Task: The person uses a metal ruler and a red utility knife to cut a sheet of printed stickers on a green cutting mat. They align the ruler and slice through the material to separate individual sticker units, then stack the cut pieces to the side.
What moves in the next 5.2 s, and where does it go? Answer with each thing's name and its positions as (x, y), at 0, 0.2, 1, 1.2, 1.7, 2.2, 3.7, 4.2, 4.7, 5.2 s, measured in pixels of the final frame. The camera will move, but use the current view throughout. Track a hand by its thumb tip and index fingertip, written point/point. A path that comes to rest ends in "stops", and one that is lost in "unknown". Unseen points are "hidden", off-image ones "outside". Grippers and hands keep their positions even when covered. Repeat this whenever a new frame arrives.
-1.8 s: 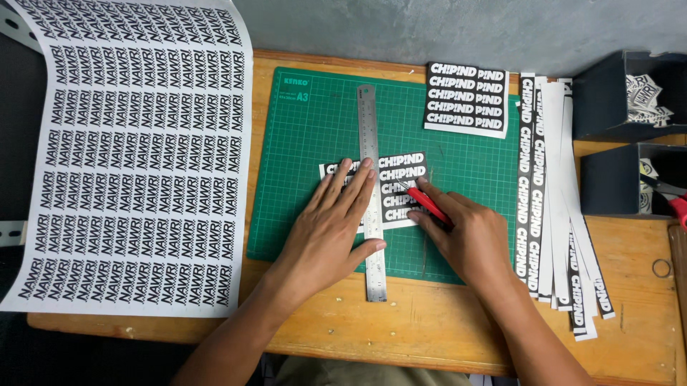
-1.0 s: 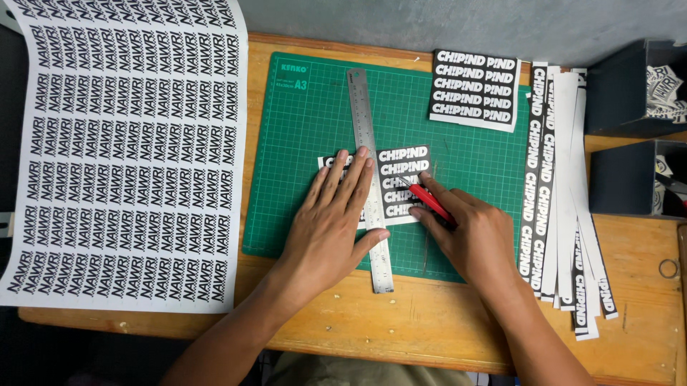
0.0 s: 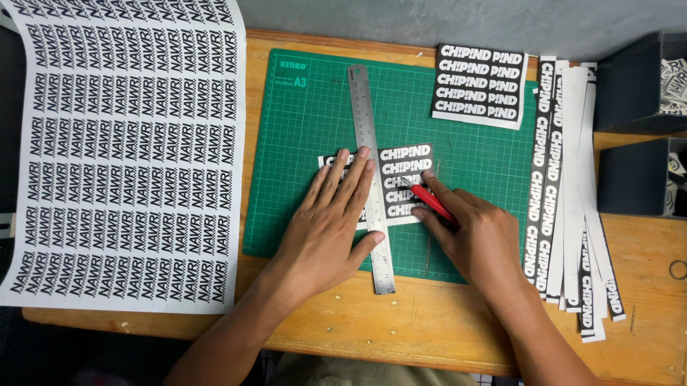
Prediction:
red utility knife: (430, 200) (431, 201) (430, 201) (429, 201) (430, 201) (430, 201) (430, 200) (429, 201) (442, 196) (487, 163)
right hand: (421, 213)/(424, 176) (421, 212)/(424, 176) (421, 214)/(424, 175) (420, 214)/(425, 176) (420, 214)/(426, 175) (421, 215)/(425, 175) (420, 214)/(425, 176) (420, 214)/(426, 175) (422, 209)/(429, 178) (458, 177)/(465, 150)

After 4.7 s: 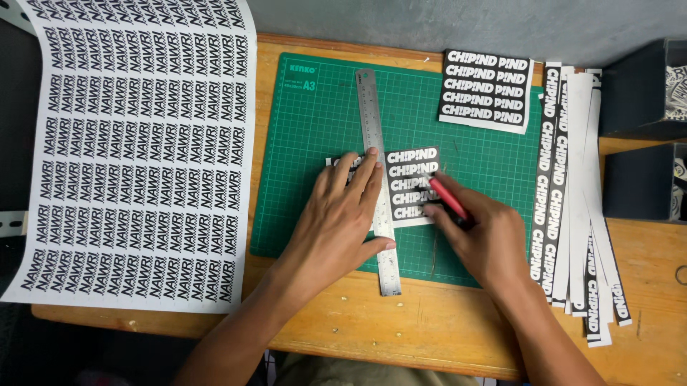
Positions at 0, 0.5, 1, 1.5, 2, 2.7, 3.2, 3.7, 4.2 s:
red utility knife: (449, 199) (494, 167) (489, 171) (491, 169) (484, 174) (474, 174) stops
right hand: (428, 212)/(436, 182) (465, 181)/(472, 154) (461, 188)/(465, 159) (461, 190)/(466, 159) (449, 194)/(460, 161) stops

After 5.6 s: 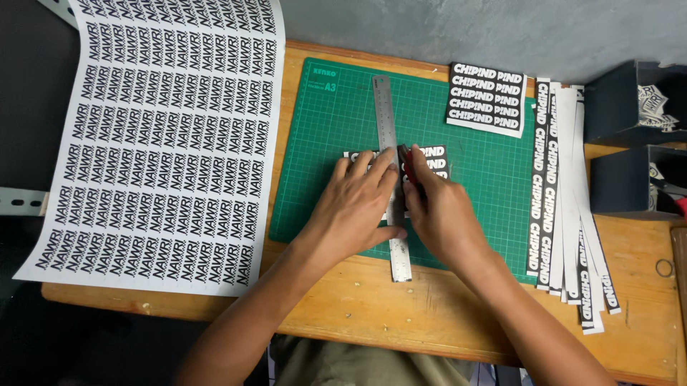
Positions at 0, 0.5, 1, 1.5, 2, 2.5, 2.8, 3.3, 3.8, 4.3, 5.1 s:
red utility knife: (410, 172) (407, 174) (407, 191) (418, 253) (491, 196) (503, 150) (608, 139) (469, 181) (452, 191) (424, 174) (545, 164)
black and white CHIPIND sticker sheet: (396, 182) (396, 183) (396, 184) (362, 185) (367, 186) (369, 182) (373, 184) (406, 185) (404, 184) (410, 182) (459, 151)
single-column CHIPIND sticker piece: hidden hidden hidden (438, 191) (438, 191) (440, 179) (466, 100) stops
left hand: (397, 238)/(390, 172) (393, 235)/(388, 185) (391, 230)/(389, 182) (402, 232)/(387, 180) (403, 230)/(397, 174) (416, 223)/(421, 172) (364, 184)/(380, 140) (394, 188)/(383, 130) (410, 204)/(393, 136) (420, 204)/(407, 131) (422, 183)/(417, 154)
right hand: (406, 189)/(410, 149) (406, 191)/(408, 150) (416, 211)/(409, 167) (416, 275)/(415, 224) (474, 213)/(491, 194) (478, 172)/(495, 150) (564, 143)/(595, 146) (450, 196)/(467, 180) (431, 206)/(447, 187) (425, 190)/(431, 174) (504, 175)/(522, 164)

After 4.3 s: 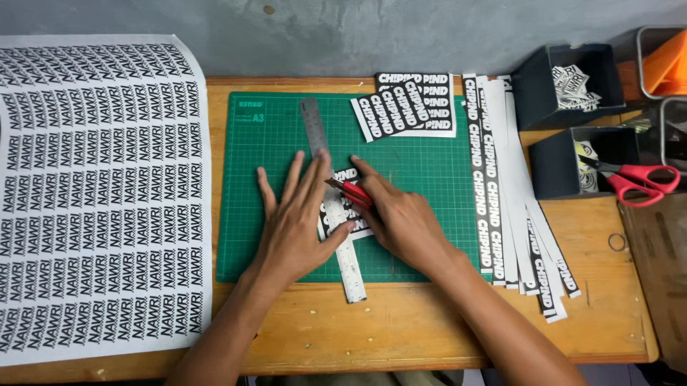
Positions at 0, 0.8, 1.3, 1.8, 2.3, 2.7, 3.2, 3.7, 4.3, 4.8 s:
metal ruler: (332, 198) (317, 203) stops
red utility knife: (354, 194) (459, 169) (415, 200) (422, 196) (421, 199) (422, 199) (433, 190) (422, 191) (414, 201) (422, 197)
black and white CHIPIND sticker sheet: (343, 204) (376, 170) (352, 188) (348, 201) (347, 194) (345, 201) (356, 192) (363, 189) (356, 188) (358, 201)
left hand: (356, 224)/(329, 155) (341, 209)/(334, 180) (306, 190)/(313, 208) (297, 189)/(309, 206) (328, 208)/(326, 214) (326, 207)/(323, 218) (303, 194)/(307, 173) (302, 213)/(304, 169) (322, 204)/(327, 203) (319, 203)/(333, 196)
right hand: (359, 209)/(360, 194) (423, 186)/(440, 172) (380, 223)/(397, 205) (386, 221)/(405, 205) (380, 217)/(403, 203) (383, 215)/(406, 202) (394, 205)/(416, 195) (395, 208)/(406, 200) (373, 219)/(398, 209) (379, 212)/(403, 204)

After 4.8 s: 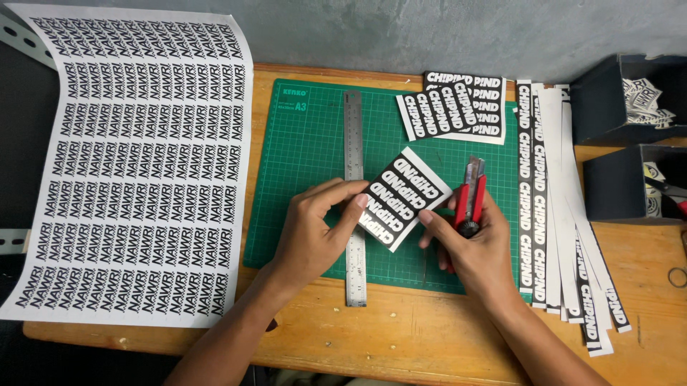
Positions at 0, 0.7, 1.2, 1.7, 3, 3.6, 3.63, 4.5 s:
metal ruler: (354, 197) (354, 197) (354, 197) (354, 197) (389, 190) (396, 183) (397, 183) (387, 192)
red utility knife: (470, 202) (472, 195) (462, 201) (466, 208) (416, 239) (443, 222) (443, 223) (442, 230)
black and white CHIPIND sticker sheet: (400, 198) (406, 202) (395, 207) (365, 193) (339, 198) (346, 189) (347, 189) (355, 213)
left hand: (363, 195)/(378, 190) (347, 200)/(354, 170) (377, 212)/(376, 163) (348, 182)/(344, 186) (326, 177)/(331, 184) (324, 180)/(318, 173) (325, 180)/(318, 173) (339, 181)/(349, 163)
right hand: (421, 213)/(448, 207) (429, 211)/(455, 198) (409, 224)/(440, 210) (420, 216)/(444, 213) (417, 263)/(431, 256) (434, 258)/(456, 241) (435, 259)/(456, 240) (408, 256)/(417, 232)

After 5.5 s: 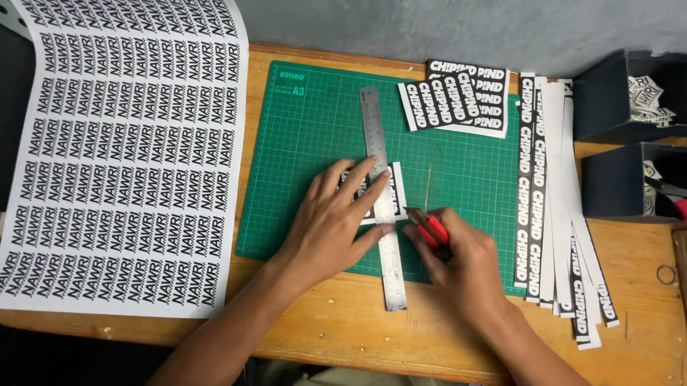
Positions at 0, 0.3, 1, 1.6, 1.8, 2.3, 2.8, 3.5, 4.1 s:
metal ruler: (383, 198) (379, 199) (374, 191) (373, 178) stops
left hand: (389, 225)/(387, 176) (388, 243)/(380, 175) (392, 251)/(374, 170) (394, 241)/(377, 166) (396, 239)/(378, 166) (395, 251)/(378, 166) stops
right hand: (410, 234)/(424, 233) (404, 231)/(398, 202) (409, 224)/(413, 219) (409, 225)/(422, 230) (409, 227)/(422, 231) (409, 225)/(407, 215) (409, 224)/(409, 219) (410, 224)/(422, 229) (409, 224)/(423, 229)

